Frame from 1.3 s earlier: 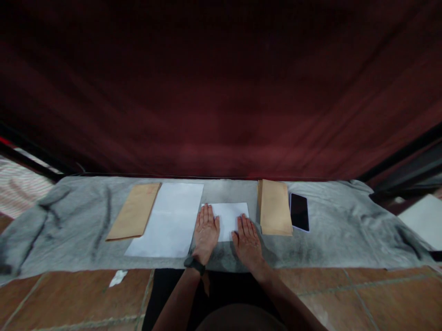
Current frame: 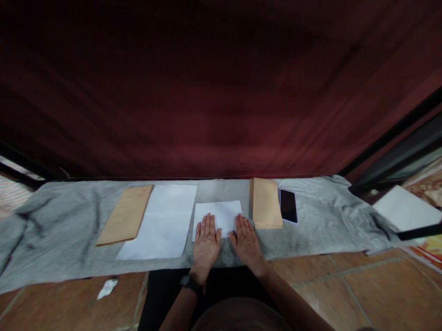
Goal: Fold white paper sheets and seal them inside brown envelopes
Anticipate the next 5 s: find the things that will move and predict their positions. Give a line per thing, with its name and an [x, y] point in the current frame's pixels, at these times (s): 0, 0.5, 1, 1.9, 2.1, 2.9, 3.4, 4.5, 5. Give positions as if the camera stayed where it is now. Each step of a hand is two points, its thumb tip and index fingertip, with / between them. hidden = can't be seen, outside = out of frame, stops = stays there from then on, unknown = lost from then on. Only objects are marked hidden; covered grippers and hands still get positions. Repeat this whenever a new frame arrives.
folded white paper sheet: [218, 220] [218, 220] [218, 220] [223, 215] [218, 203] [218, 222] stops
left hand: [218, 232]/[214, 217] [217, 238]/[213, 223] [221, 240]/[215, 225] [224, 230]/[225, 219] [211, 216]/[218, 216] [220, 240]/[225, 242] [215, 233]/[218, 218] [214, 225]/[210, 211] [212, 231]/[215, 216]
right hand: [231, 234]/[236, 218] [233, 237]/[239, 221] [239, 233]/[241, 219] [235, 220]/[232, 221] [243, 217]/[237, 212] [231, 236]/[228, 224] [218, 223]/[216, 213] [227, 223]/[226, 211] [213, 221]/[214, 210]

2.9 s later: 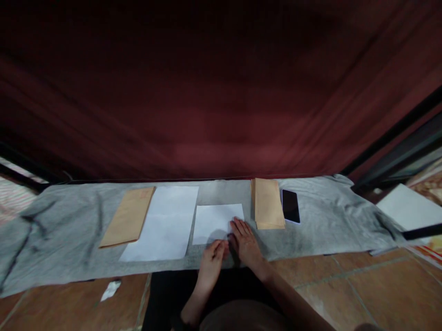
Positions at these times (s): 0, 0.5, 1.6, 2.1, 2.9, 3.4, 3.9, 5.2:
left hand: [222, 241]/[228, 242] [217, 234]/[220, 219] [216, 226]/[212, 212] [214, 232]/[217, 217] [217, 229]/[215, 215] [217, 229]/[214, 215] [216, 247]/[209, 230] [221, 229]/[218, 215]
right hand: [233, 237]/[230, 224] [220, 224]/[218, 214] [229, 224]/[228, 212] [215, 222]/[216, 211] [233, 231]/[240, 217] [228, 236]/[231, 221] [230, 237]/[234, 221] [231, 236]/[230, 224]

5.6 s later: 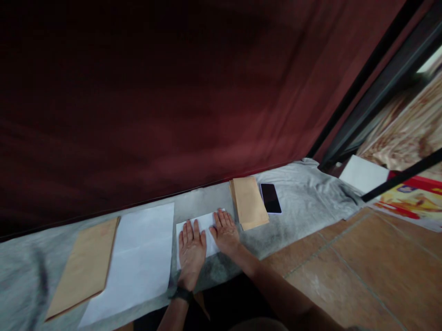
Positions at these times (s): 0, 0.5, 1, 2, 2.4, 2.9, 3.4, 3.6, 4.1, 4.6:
left hand: [201, 235]/[195, 222] [204, 235]/[196, 223] [202, 247]/[194, 233] [203, 241]/[201, 226] [202, 230]/[198, 218] [203, 269]/[200, 250] [207, 273]/[203, 259] [207, 274]/[205, 254] [209, 272]/[207, 253] [212, 270]/[214, 251]
right hand: [211, 228]/[215, 214] [216, 227]/[222, 212] [216, 227]/[222, 212] [213, 269]/[206, 255] [213, 268]/[206, 254] [212, 264]/[204, 254] [187, 251]/[180, 246] [184, 240]/[178, 233] [209, 255]/[202, 244] [210, 228]/[208, 217]

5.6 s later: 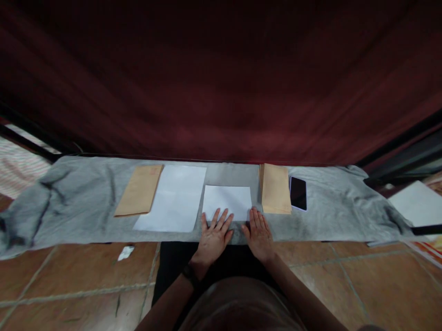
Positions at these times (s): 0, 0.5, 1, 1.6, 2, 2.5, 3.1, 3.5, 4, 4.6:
left hand: [232, 232]/[234, 217] [231, 234]/[234, 217] [231, 232]/[232, 216] [224, 232]/[216, 214] [237, 211]/[232, 196] [224, 201]/[214, 189] [233, 217]/[231, 203] [229, 219]/[229, 205] [228, 220]/[229, 205] [225, 224]/[219, 208]
right hand: [243, 226]/[250, 210] [232, 236]/[236, 217] [242, 237]/[246, 219] [245, 236]/[248, 219] [245, 236]/[248, 219] [245, 235]/[248, 219] [244, 227]/[243, 214] [229, 204]/[228, 195] [229, 204]/[231, 194] [237, 217]/[242, 203]

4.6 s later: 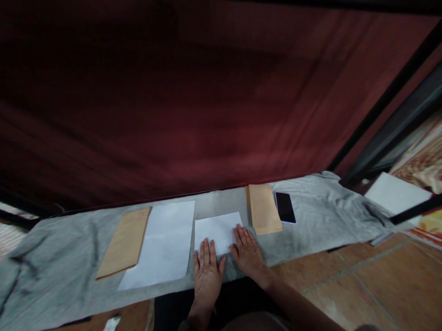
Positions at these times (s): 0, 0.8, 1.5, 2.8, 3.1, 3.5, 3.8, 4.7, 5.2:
folded white paper sheet: [219, 235] [219, 235] [219, 235] [216, 245] [220, 247] [220, 245] [221, 238] stops
left hand: [221, 258]/[212, 242] [203, 263]/[212, 247] [205, 260]/[214, 250] [204, 236]/[202, 226] [200, 239]/[204, 240] [203, 240]/[204, 226] [206, 226]/[213, 215] [216, 243]/[211, 227] [225, 235]/[219, 222]
right hand: [232, 247]/[235, 230] [235, 250]/[240, 231] [225, 256]/[223, 240] [242, 231]/[232, 232] [243, 250]/[230, 246] [234, 247]/[224, 240] [224, 237]/[221, 226] [228, 234]/[230, 219] [232, 236]/[233, 220]

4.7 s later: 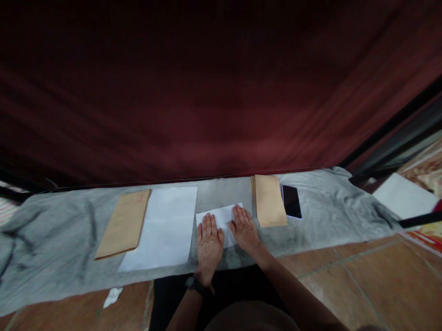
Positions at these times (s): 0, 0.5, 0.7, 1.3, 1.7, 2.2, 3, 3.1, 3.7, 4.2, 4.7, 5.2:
left hand: [219, 232]/[214, 216] [228, 225]/[222, 211] [223, 228]/[214, 214] [217, 243]/[216, 226] [220, 244]/[216, 227] [223, 244]/[216, 226] [232, 250]/[226, 231] [229, 250]/[222, 232] [225, 227]/[218, 213] [223, 234]/[219, 219] [223, 233]/[214, 218] [221, 251]/[215, 234]
right hand: [231, 224]/[234, 209] [236, 226]/[238, 211] [236, 226]/[238, 211] [224, 234]/[224, 217] [232, 239]/[235, 220] [243, 247]/[244, 229] [248, 254]/[246, 235] [248, 254]/[246, 235] [249, 257]/[245, 237] [227, 232]/[224, 221] [233, 222]/[237, 207] [240, 227]/[241, 213]

